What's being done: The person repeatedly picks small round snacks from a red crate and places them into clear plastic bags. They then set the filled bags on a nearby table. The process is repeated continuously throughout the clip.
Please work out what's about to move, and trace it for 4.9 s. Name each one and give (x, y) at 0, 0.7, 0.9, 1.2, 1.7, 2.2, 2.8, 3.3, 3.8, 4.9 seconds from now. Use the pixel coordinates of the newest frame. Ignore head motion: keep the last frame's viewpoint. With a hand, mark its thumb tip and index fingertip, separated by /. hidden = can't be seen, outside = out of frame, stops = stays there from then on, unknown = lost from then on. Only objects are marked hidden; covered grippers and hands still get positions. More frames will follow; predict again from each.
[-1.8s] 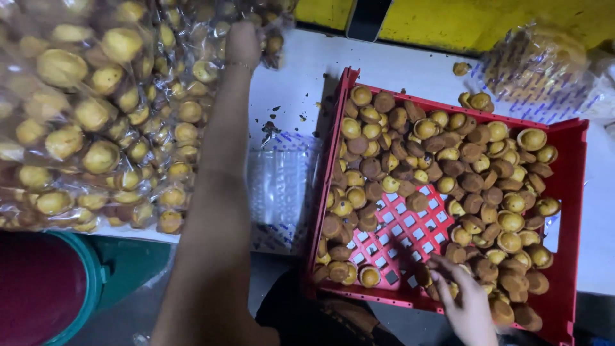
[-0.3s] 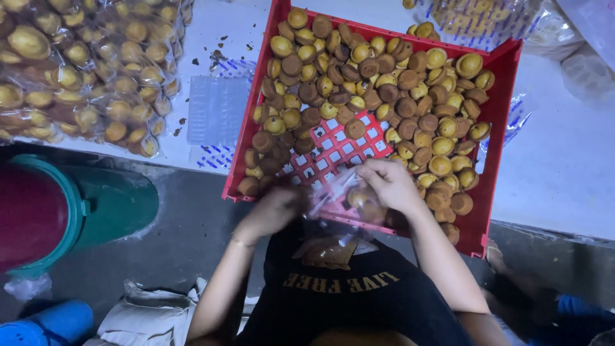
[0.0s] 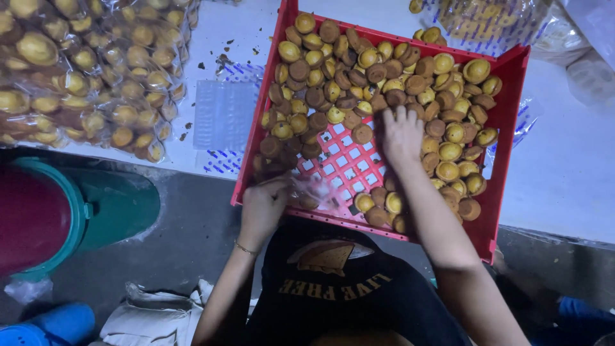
clear plastic snack bag: (313, 192) (303, 195) (301, 197) (302, 198) (316, 183) (346, 170) (363, 167) (363, 158) (337, 139) outside
stack of small round snacks: hidden (367, 129) (378, 125) (321, 122) (355, 121) (338, 148) (361, 167) (362, 160) hidden hidden
left hand: (286, 188)/(295, 184) (284, 181)/(299, 181) (276, 181)/(294, 185) (270, 182)/(291, 187) (302, 183)/(319, 171) (356, 177)/(376, 155) (349, 174)/(362, 145) (359, 161)/(368, 138) (336, 149)/(362, 114) outside
right hand: (381, 130)/(385, 119) (350, 143)/(364, 122) (366, 134)/(393, 112) (314, 132)/(336, 109) (341, 138)/(372, 102) (341, 176)/(340, 166) (410, 112)/(408, 100) (399, 117)/(399, 112) (344, 148)/(342, 139) (366, 155)/(366, 150)

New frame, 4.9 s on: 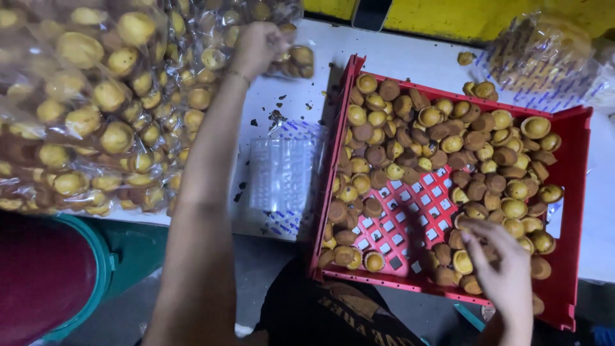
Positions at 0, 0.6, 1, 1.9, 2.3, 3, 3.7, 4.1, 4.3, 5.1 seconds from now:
clear plastic snack bag: (291, 61) (270, 50) stops
clear plastic snack bag: hidden hidden (334, 203) (417, 248) (417, 249) (411, 257) (423, 245) (408, 227) (413, 211) (465, 225)
stack of small round snacks: hidden hidden hidden (517, 197) (528, 183) (533, 214) (484, 127) (440, 209) (408, 197) (455, 230)
left hand: (285, 45)/(285, 48) (302, 183)/(294, 170) (332, 202)/(331, 207) (396, 254)/(403, 244) (400, 255)/(399, 252) (382, 249)/(402, 247) (394, 240)/(408, 230) (416, 217)/(426, 191) (434, 215)/(448, 210) (447, 237)/(461, 203)
right hand: (464, 235)/(458, 226) (445, 237)/(443, 203) (409, 251)/(413, 220) (512, 207)/(510, 196) (517, 192)/(528, 173) (508, 219)/(556, 207) (469, 143)/(486, 115) (436, 221)/(446, 191) (406, 220)/(406, 210) (496, 200)/(490, 192)

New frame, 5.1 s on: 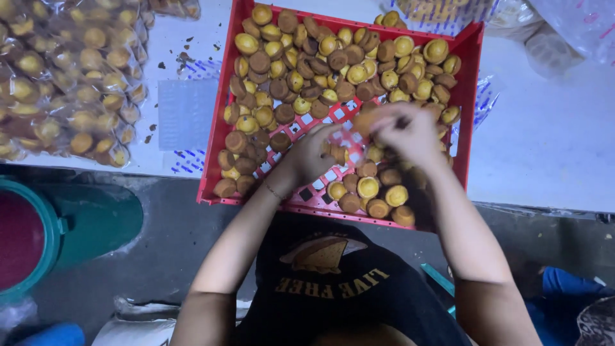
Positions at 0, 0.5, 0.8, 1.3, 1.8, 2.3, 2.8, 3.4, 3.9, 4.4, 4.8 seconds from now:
clear plastic snack bag: (346, 149) (339, 144) (320, 135) (277, 119) (225, 89) (164, 14) stops
clear plastic snack bag: hidden hidden hidden hidden hidden hidden hidden (292, 171) (333, 200) (325, 209) (297, 185)
small round snack: (365, 122) (340, 144) (321, 135) (263, 116) hidden hidden hidden hidden hidden hidden hidden
left hand: (327, 161)/(341, 128) (327, 158)/(338, 123) (303, 152)/(328, 117) (261, 130)/(291, 91) (195, 68)/(215, 76) (156, 1)/(159, 11) (188, 79)/(183, 68) (309, 186)/(297, 174) (301, 194)/(303, 200) (314, 200)/(320, 201) (272, 177)/(287, 169)
right hand: (379, 125)/(373, 117) (435, 84)/(438, 83) (432, 90)/(438, 85) (291, 117)/(292, 114) (246, 95)/(257, 76) (304, 121)/(305, 108) (371, 184)/(363, 153) (301, 174)/(298, 165) (364, 189)/(363, 199) (342, 192)/(340, 199) (400, 168)/(395, 167)

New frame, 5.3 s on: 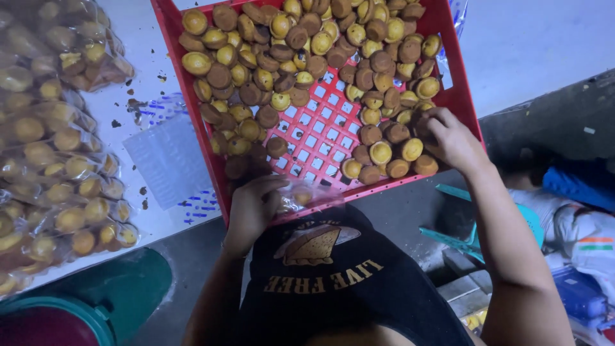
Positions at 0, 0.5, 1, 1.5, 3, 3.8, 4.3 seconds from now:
clear plastic snack bag: (307, 196) (291, 208) (295, 212) (317, 188) (505, 122) (426, 138) (569, 214)
stack of small round snacks: (425, 125) (443, 150) (508, 147) (523, 170) (526, 165) (568, 135) outside
left hand: (277, 192)/(290, 184) (261, 197)/(279, 189) (264, 196)/(284, 190) (280, 184)/(296, 167) (477, 158)/(496, 118) (407, 171)/(397, 132) (533, 223)/(577, 198)
right hand: (424, 148)/(427, 127) (436, 153)/(449, 139) (490, 155)/(537, 136) (503, 183)/(553, 158) (491, 171)/(540, 145) (537, 147)/(602, 119) (588, 198)/outside

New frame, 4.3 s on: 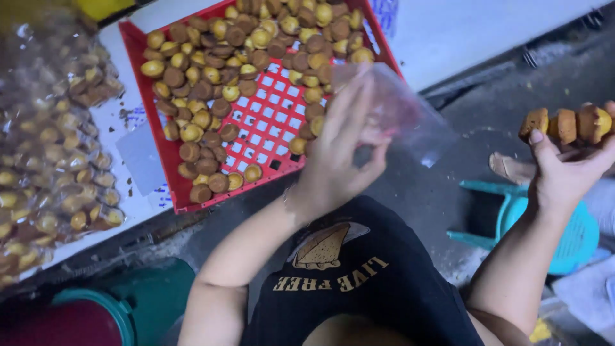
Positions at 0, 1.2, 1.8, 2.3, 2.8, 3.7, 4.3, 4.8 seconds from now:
clear plastic snack bag: (394, 111) outside outside (571, 154) (319, 258) (308, 222) (277, 216) (252, 240)
stack of small round snacks: (565, 126) outside outside (612, 217) (412, 148) hidden hidden hidden
left hand: (384, 135)/(368, 82) outside (588, 115)/outside (514, 149)/(515, 131) (264, 275)/(269, 257) (260, 245)/(271, 233) (239, 237)/(246, 223) (228, 256)/(236, 252)
right hand: (536, 134)/(609, 111) outside outside (582, 221)/outside (401, 162)/(424, 127) (285, 213)/(292, 208) (467, 286)/(476, 266) (360, 135)/(346, 137)

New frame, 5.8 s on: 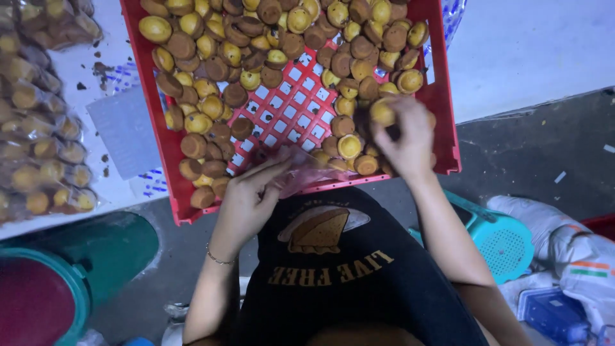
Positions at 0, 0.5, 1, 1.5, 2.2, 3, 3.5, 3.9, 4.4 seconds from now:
clear plastic snack bag: (312, 175) (266, 168) (315, 158) (295, 135) (301, 138) (274, 155) (261, 148) (281, 150) (225, 170)
stack of small round snacks: (382, 113) (390, 146) (370, 98) (284, 126) (297, 138) hidden hidden hidden hidden
small round snack: hidden hidden hidden hidden hidden (291, 140) (266, 148) hidden hidden
left hand: (273, 188)/(294, 164) (235, 170)/(261, 156) (294, 147)/(308, 130) (310, 149)/(310, 138) (283, 161)/(286, 118) (253, 168)/(269, 118) (245, 157)/(263, 120) (266, 147)/(284, 127) (196, 150)/(208, 135)
right hand: (380, 125)/(389, 103) (387, 160)/(401, 141) (348, 120)/(403, 84) (301, 145)/(295, 130) (356, 101)/(349, 98) (290, 149)/(299, 128) (279, 150)/(271, 137) (298, 152)/(299, 148) (239, 160)/(248, 155)

